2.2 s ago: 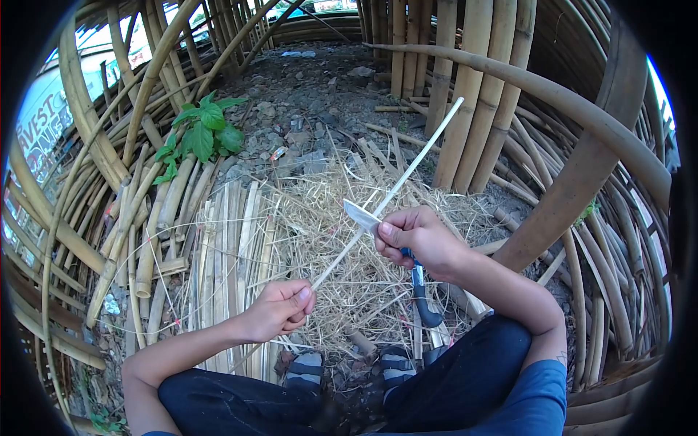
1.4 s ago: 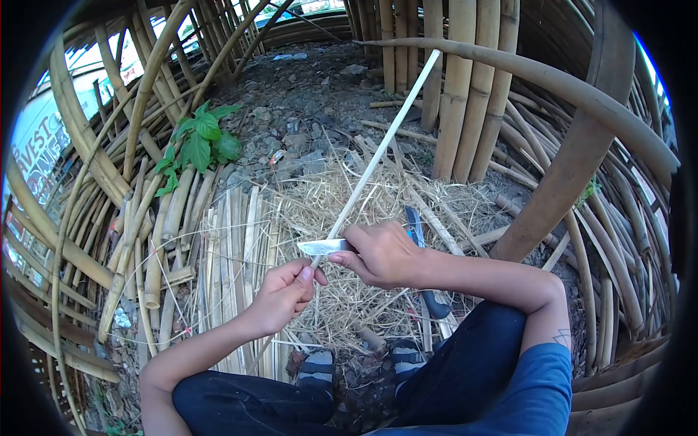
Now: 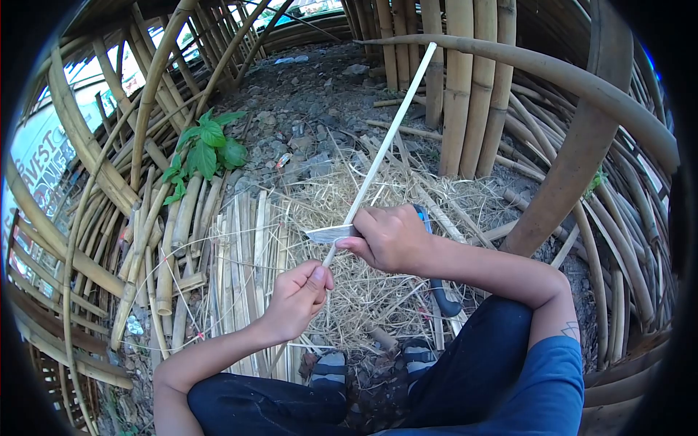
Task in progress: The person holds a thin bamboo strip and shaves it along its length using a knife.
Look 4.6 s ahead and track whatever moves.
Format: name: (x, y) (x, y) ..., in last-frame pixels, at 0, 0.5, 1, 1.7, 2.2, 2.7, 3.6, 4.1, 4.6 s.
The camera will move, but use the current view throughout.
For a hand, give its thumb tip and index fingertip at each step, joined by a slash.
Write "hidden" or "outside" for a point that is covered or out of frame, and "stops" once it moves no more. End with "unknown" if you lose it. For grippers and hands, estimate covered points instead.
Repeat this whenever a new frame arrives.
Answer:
thin bamboo strip: (381, 156) (378, 169) (382, 180) (381, 181) (380, 182) (380, 181) (385, 194) hidden hidden
small knife with blue handle: (352, 231) (399, 166) (406, 178) (405, 179) (405, 180) (406, 179) (418, 169) (395, 212) (406, 187)
left hand: (320, 269)/(330, 288) (320, 280)/(327, 299) (324, 281)/(330, 300) (324, 282)/(330, 300) (324, 282)/(330, 300) (324, 282)/(331, 300) (326, 297)/(331, 319) unknown
right hand: (340, 247)/(367, 232) (390, 170)/(403, 180) (396, 181)/(412, 192) (395, 183)/(411, 194) (395, 183)/(412, 195) (394, 184)/(413, 195) (407, 177)/(421, 185) (385, 220)/(404, 218) (397, 195)/(416, 200)

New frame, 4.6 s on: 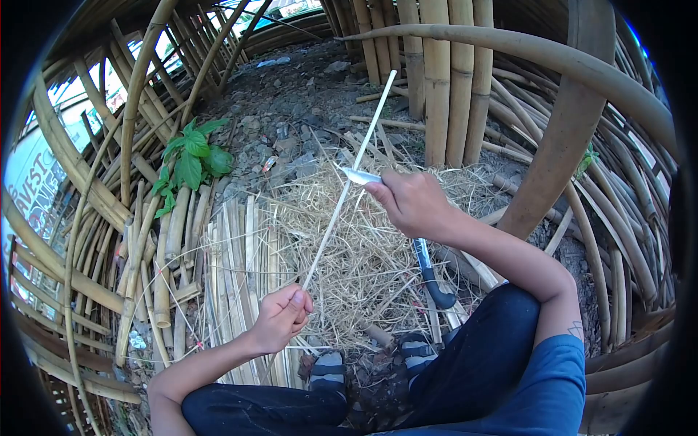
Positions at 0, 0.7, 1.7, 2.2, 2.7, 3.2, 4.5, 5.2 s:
thin bamboo strip: hidden hidden (351, 239) (367, 233) (360, 247) (340, 209) (372, 163) (355, 175)
small knife with blue handle: (380, 182) (407, 160) (455, 165) (422, 190) (440, 182) (444, 164) (342, 260) (367, 221)
right hand: (369, 192)/(391, 195) (395, 166)/(416, 175) (455, 159)/(457, 182) (418, 195)/(428, 197) (442, 176)/(451, 181) (436, 164)/(439, 180) (341, 259)/(339, 265) (365, 219)/(364, 226)

